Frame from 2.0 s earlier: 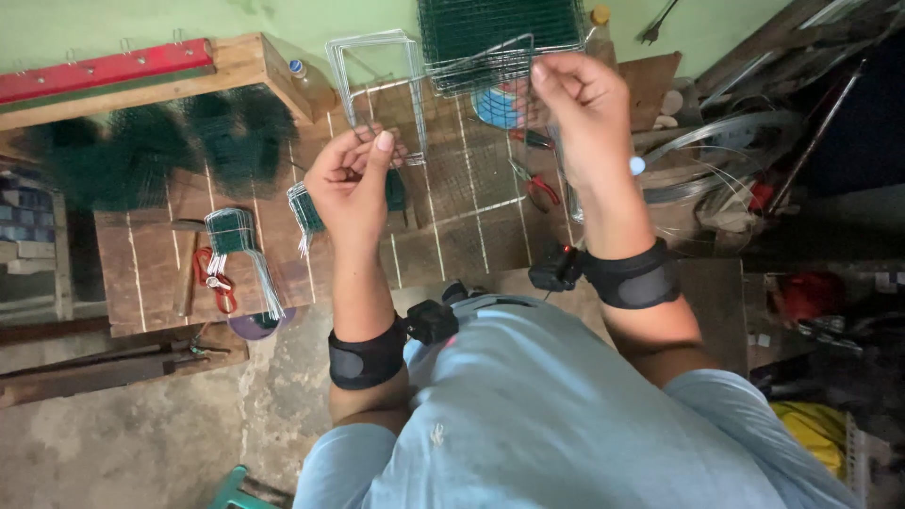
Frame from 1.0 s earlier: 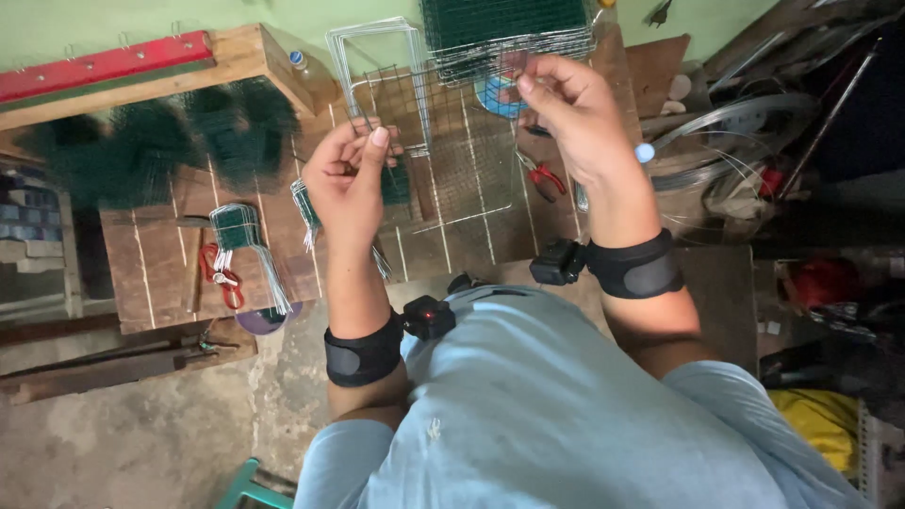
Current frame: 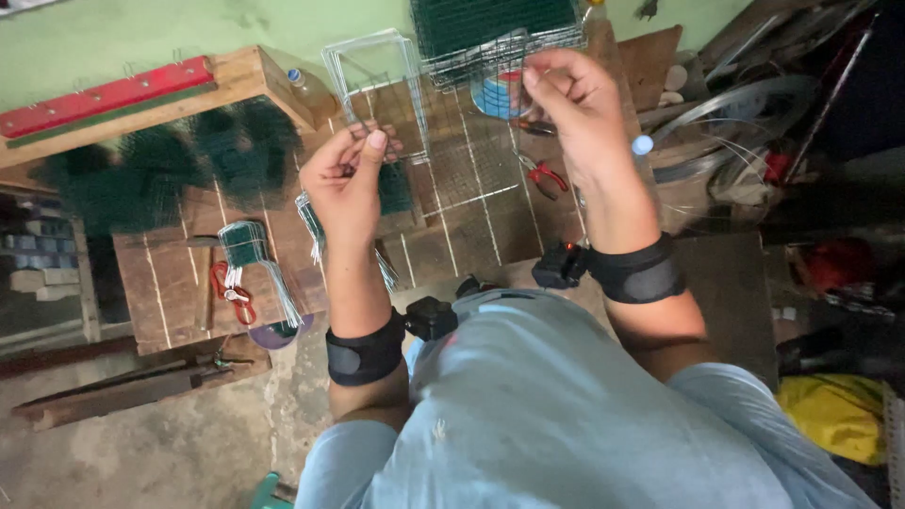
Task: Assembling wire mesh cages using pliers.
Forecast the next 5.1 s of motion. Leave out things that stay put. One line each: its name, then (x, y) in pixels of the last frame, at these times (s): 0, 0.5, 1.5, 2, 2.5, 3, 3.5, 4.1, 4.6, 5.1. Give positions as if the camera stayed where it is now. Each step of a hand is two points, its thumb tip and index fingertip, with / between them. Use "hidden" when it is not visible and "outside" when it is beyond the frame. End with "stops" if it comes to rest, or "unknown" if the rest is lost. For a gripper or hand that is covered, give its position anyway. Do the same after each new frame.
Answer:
wire mesh panel with metal frame: (452, 130) (456, 132) (448, 138) (448, 128) (447, 130) (440, 120) (438, 121) (446, 122) (442, 125) (425, 124)
left hand: (378, 136)/(377, 124) (379, 129)/(376, 115) (389, 148)/(381, 134) (393, 151)/(388, 137) (381, 146)/(376, 132) (373, 146)/(368, 135) (375, 147)/(368, 134) (378, 142)/(372, 128) (373, 140)/(369, 126) (357, 143)/(351, 131)
right hand: (529, 81)/(519, 73) (527, 85)/(520, 78) (515, 89)/(510, 88) (540, 70)/(527, 64) (533, 82)/(521, 84) (524, 79)/(508, 85) (506, 81)/(506, 65) (516, 86)/(504, 81) (530, 77)/(517, 84) (509, 74)/(507, 80)

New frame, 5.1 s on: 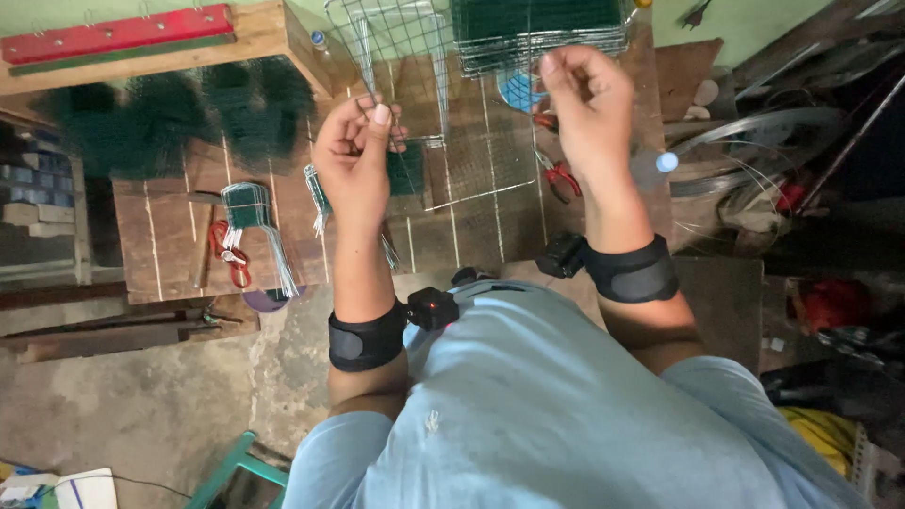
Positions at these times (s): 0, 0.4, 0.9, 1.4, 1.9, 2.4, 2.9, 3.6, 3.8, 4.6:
wire mesh panel with metal frame: (455, 102) (458, 97) (469, 100) (479, 96) (492, 102) (491, 108) (490, 104) (496, 100) (498, 100) (509, 86)
left hand: (382, 113)/(376, 100) (387, 115)/(379, 102) (400, 114)/(398, 98) (406, 118)/(394, 99) (421, 130)/(419, 116) (417, 134)/(415, 124) (420, 132)/(418, 118) (427, 135)/(425, 120) (429, 132)/(427, 118) (430, 110)/(430, 94)
right hand: (550, 60)/(546, 66) (537, 61)/(543, 47) (549, 71)/(545, 69) (561, 80)/(551, 78) (587, 89)/(571, 88) (592, 99)/(577, 104) (581, 86)/(578, 76) (579, 90)/(574, 82) (578, 93)/(571, 87) (607, 94)/(594, 95)

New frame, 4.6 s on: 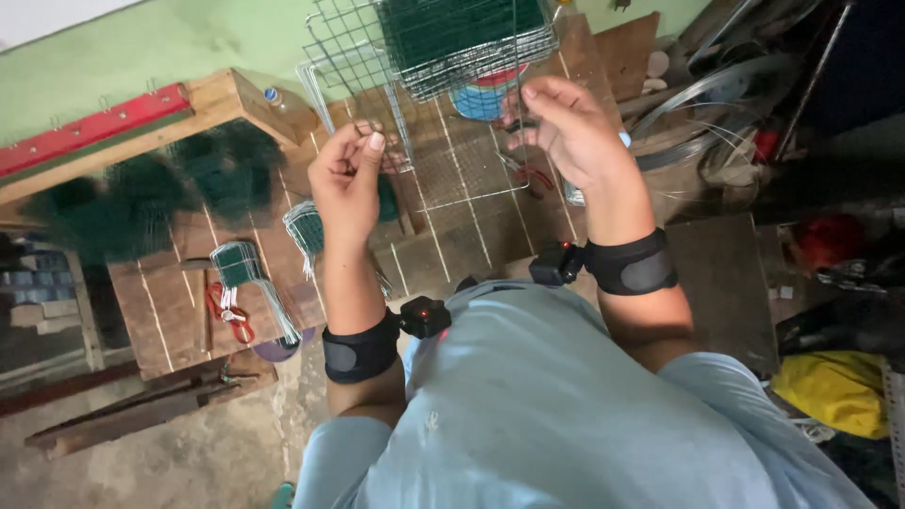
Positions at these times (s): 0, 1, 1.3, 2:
wire mesh panel with metal frame: (441, 105) (428, 102) (432, 106) (421, 89)
left hand: (375, 141)/(372, 125) (363, 136)/(359, 124) (365, 137)/(358, 124) (350, 138)/(349, 120)
right hand: (533, 94)/(522, 97) (513, 84)/(503, 83) (513, 89)/(495, 84) (525, 58)/(503, 60)

